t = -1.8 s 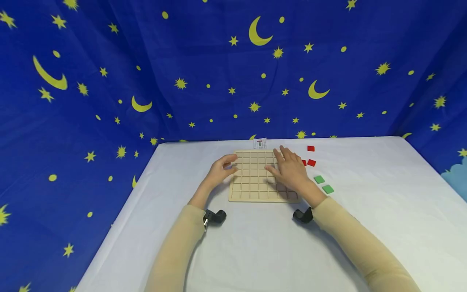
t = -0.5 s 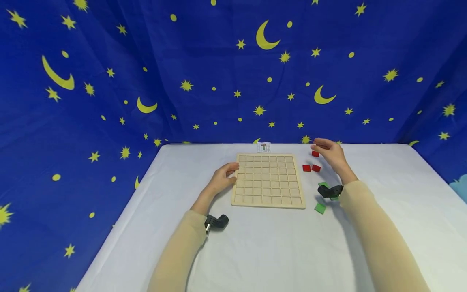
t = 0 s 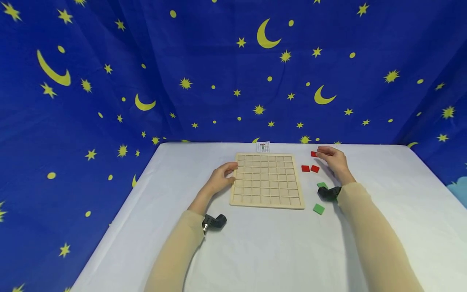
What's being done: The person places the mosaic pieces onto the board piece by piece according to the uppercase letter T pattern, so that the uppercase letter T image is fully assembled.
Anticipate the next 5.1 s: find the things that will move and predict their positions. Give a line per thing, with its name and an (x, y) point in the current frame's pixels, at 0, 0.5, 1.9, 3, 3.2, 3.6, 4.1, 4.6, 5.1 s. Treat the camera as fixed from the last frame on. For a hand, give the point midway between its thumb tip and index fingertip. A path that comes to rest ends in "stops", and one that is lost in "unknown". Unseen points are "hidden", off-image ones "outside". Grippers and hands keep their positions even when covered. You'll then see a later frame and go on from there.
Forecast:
red square mosaic tile: (314, 154) (314, 154) (314, 142) (274, 148) (266, 150) (257, 152) (257, 159) (257, 163) (256, 163)
right hand: (317, 149) (317, 152) (315, 141) (275, 147) (268, 148) (258, 151) (258, 157) (257, 161) (256, 162)

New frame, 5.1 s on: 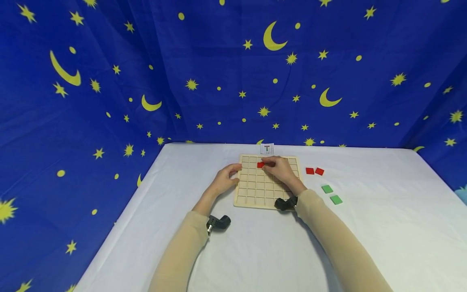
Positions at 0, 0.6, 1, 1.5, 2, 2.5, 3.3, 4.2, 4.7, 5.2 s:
red square mosaic tile: (320, 171) (320, 171) (320, 171) (320, 171) (320, 171) (319, 171) (320, 171) (319, 157) (299, 157) (279, 158)
right hand: (261, 164) (262, 153) (289, 149) (314, 154) (324, 160) (321, 168) (321, 171) (320, 156) (299, 156) (280, 156)

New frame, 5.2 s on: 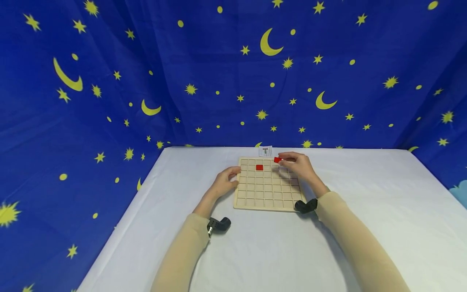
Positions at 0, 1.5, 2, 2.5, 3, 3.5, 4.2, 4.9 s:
red square mosaic tile: (277, 160) (267, 168) stops
right hand: (278, 158) (267, 166) (267, 166) (266, 158) (271, 156) (299, 157) (312, 165) (310, 171)

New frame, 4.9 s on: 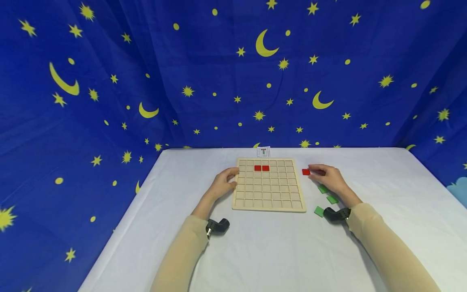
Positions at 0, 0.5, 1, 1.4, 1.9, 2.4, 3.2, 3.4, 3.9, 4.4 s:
red square mosaic tile: (306, 172) (306, 172) (309, 161) (302, 157) (283, 156) (273, 160) (273, 168) stops
right hand: (308, 171) (308, 171) (311, 160) (304, 155) (285, 155) (275, 159) (275, 167) (274, 167) (274, 165) (272, 149)

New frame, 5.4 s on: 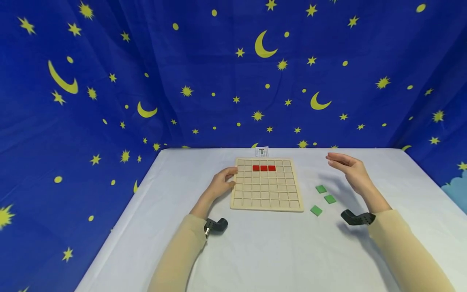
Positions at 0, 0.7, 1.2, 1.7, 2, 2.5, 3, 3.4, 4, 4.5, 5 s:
green square mosaic tile: (321, 189) (321, 189) (321, 189) (321, 188) (323, 183) (328, 177) (321, 164) (296, 160) (270, 159) (264, 165) (264, 172)
right hand: (326, 158) (324, 180) (321, 186) (322, 187) (325, 183) (330, 176) (324, 163) (299, 159) (271, 158) (266, 164) (264, 171)

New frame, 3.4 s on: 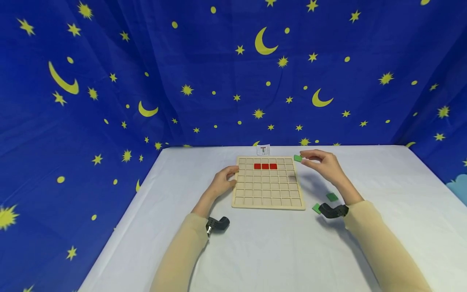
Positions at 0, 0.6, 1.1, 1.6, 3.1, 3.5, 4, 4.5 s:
green square mosaic tile: (298, 158) (271, 157) (265, 164) (265, 171) stops
right hand: (300, 157) (272, 156) (267, 163) (265, 169) (267, 164) (293, 168) (330, 180) (336, 191)

